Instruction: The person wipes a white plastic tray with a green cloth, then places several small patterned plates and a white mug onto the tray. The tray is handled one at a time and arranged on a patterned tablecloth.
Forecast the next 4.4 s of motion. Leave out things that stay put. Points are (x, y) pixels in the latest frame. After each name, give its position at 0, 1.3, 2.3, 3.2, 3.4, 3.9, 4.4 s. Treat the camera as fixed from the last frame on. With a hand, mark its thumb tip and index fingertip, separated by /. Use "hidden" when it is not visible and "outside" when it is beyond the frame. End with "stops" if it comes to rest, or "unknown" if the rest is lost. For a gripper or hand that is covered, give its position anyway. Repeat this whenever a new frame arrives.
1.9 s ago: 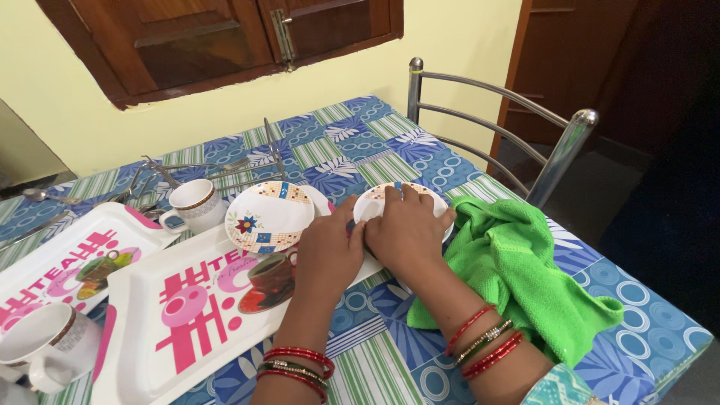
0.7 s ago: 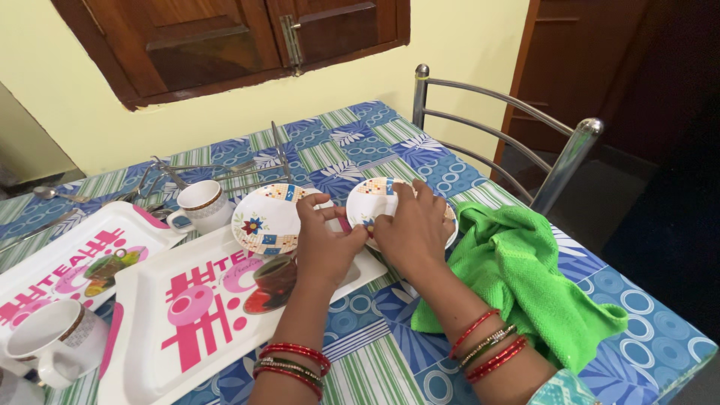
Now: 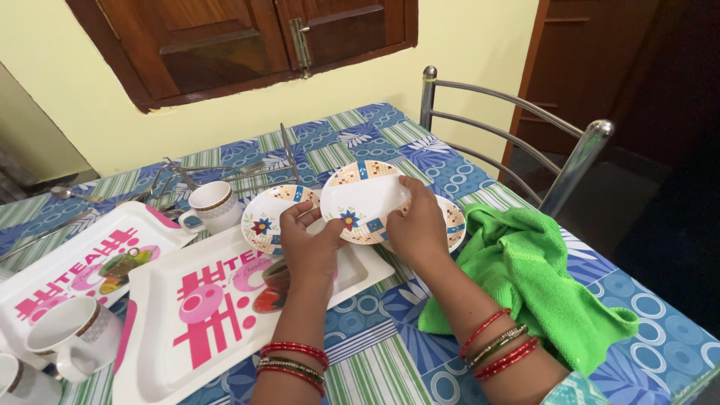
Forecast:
floral patterned saucer: (366, 202) (303, 222) (256, 231) (208, 246) (201, 254) (191, 265) (193, 263)
left hand: (339, 221)/(311, 203) (284, 258)/(260, 227) (232, 266)/(209, 246) (199, 280)/(179, 261) (192, 283)/(176, 261) (184, 296)/(174, 273) (186, 295)/(170, 271)
right hand: (398, 213)/(405, 178) (336, 237)/(341, 203) (292, 241)/(309, 208) (244, 270)/(251, 244) (244, 284)/(242, 263) (241, 299)/(232, 274) (255, 308)/(236, 273)

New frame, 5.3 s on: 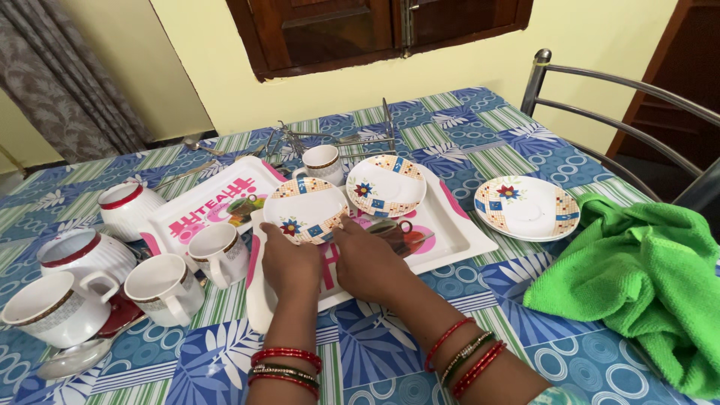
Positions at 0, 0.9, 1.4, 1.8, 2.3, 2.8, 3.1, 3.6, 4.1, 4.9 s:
left hand: (305, 245)/(259, 227) (316, 247)/(279, 220) (316, 249)/(280, 221) (318, 236)/(284, 216) (327, 229)/(297, 208) (345, 220)/(333, 193) (355, 214)/(356, 193) (370, 215)/(373, 193) (393, 214)/(394, 192) (440, 199)/(434, 180)
right hand: (346, 259)/(337, 228) (341, 254)/(338, 229) (342, 257)/(336, 226) (344, 251)/(339, 220) (346, 248)/(343, 211) (367, 233)/(357, 197) (373, 227)/(364, 191) (384, 228)/(379, 191) (407, 226)/(403, 190) (471, 206)/(471, 174)

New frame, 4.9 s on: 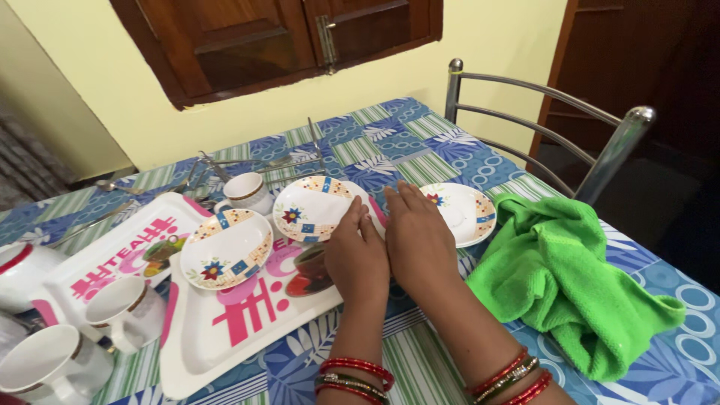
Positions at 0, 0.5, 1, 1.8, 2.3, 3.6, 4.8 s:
floral patterned saucer: (453, 214) (453, 214) (453, 214) (446, 210) (447, 210) (357, 210) (335, 242)
left hand: (365, 217)/(359, 197) (376, 219)/(370, 200) (382, 228)/(377, 212) (391, 235)/(389, 222) (392, 234)/(391, 222) (317, 216)/(331, 218) (289, 228)/(302, 224)
right hand: (396, 221)/(392, 188) (402, 229)/(404, 198) (393, 242)/(404, 242) (413, 240)/(412, 237) (398, 237)/(408, 226) (333, 254)/(328, 234) (381, 243)/(381, 211)

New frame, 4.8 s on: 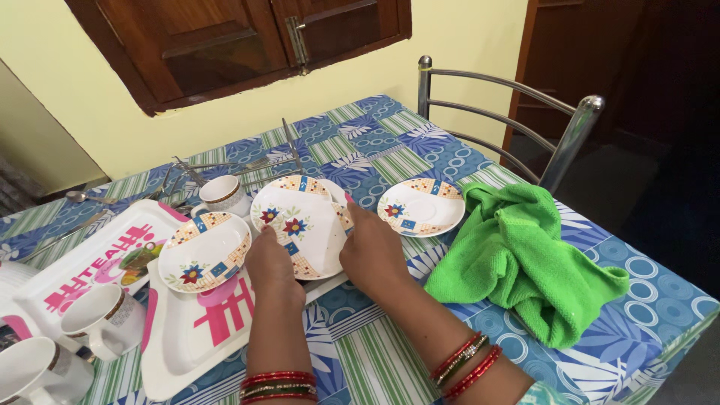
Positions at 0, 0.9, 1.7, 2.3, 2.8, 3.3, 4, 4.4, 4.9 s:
left hand: (266, 227)/(279, 223) (282, 251)/(271, 235) (295, 253)/(275, 241) (298, 252)/(271, 236) (301, 249)/(278, 228) (313, 234)/(296, 212) (349, 224)/(340, 207) (352, 226)/(346, 212) (357, 232)/(352, 215)
right hand: (356, 237)/(355, 206) (353, 244)/(347, 216) (351, 241)/(341, 223) (345, 243)/(340, 225) (342, 243)/(339, 222) (351, 234)/(346, 211) (370, 235)/(374, 226) (376, 242)/(379, 233) (383, 246)/(384, 233)

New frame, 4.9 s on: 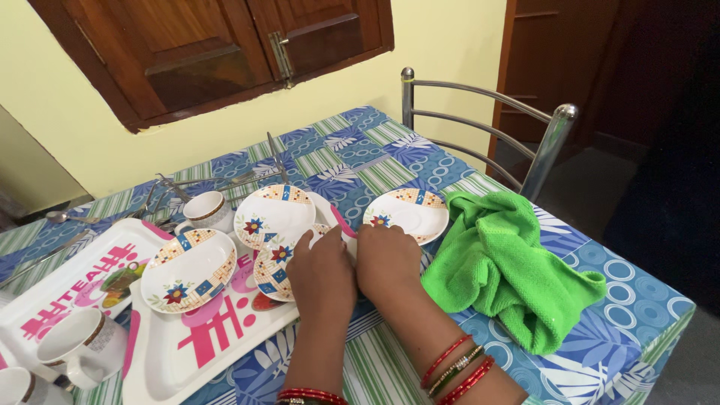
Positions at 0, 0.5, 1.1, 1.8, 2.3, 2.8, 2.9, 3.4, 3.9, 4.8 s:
floral patterned saucer: (406, 217) (407, 216) (407, 210) (329, 209) (292, 223) (260, 243) (244, 252) (215, 290) (195, 320) (195, 326)
left hand: (341, 245)/(336, 229) (354, 246)/(345, 228) (355, 246)/(347, 228) (281, 218)/(303, 215) (264, 236)/(271, 230) (225, 258)/(235, 243) (219, 265)/(230, 250) (181, 311)/(197, 300) (159, 344)/(152, 323) (159, 349)/(143, 334)
right hand: (369, 258)/(369, 245) (385, 249)/(382, 239) (381, 236)/(381, 224) (328, 242)/(312, 225) (306, 251)/(294, 243) (278, 249)/(296, 218) (277, 255)/(293, 228) (262, 290)/(259, 263) (242, 331)/(249, 288) (241, 343)/(242, 307)

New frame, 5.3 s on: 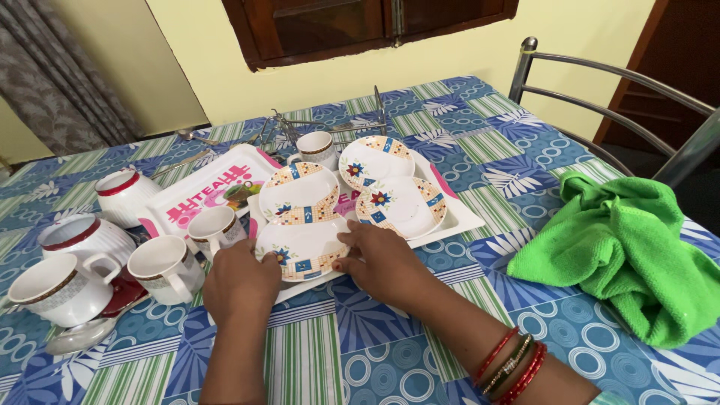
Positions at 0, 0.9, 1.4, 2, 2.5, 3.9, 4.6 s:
floral patterned saucer: (304, 244) (308, 245) (307, 244) (308, 245) (314, 242) stops
left hand: (272, 257)/(253, 247) (282, 255)/(251, 249) (286, 251)/(254, 250) (284, 246)/(242, 235) (285, 241)/(247, 229) (249, 238)/(180, 230) (226, 244)/(131, 246)
right hand: (340, 267)/(342, 239) (341, 258)/(347, 233) (339, 255)/(347, 228) (327, 267)/(349, 222) (330, 265)/(352, 221) (291, 277)/(294, 230) (264, 288)/(255, 245)

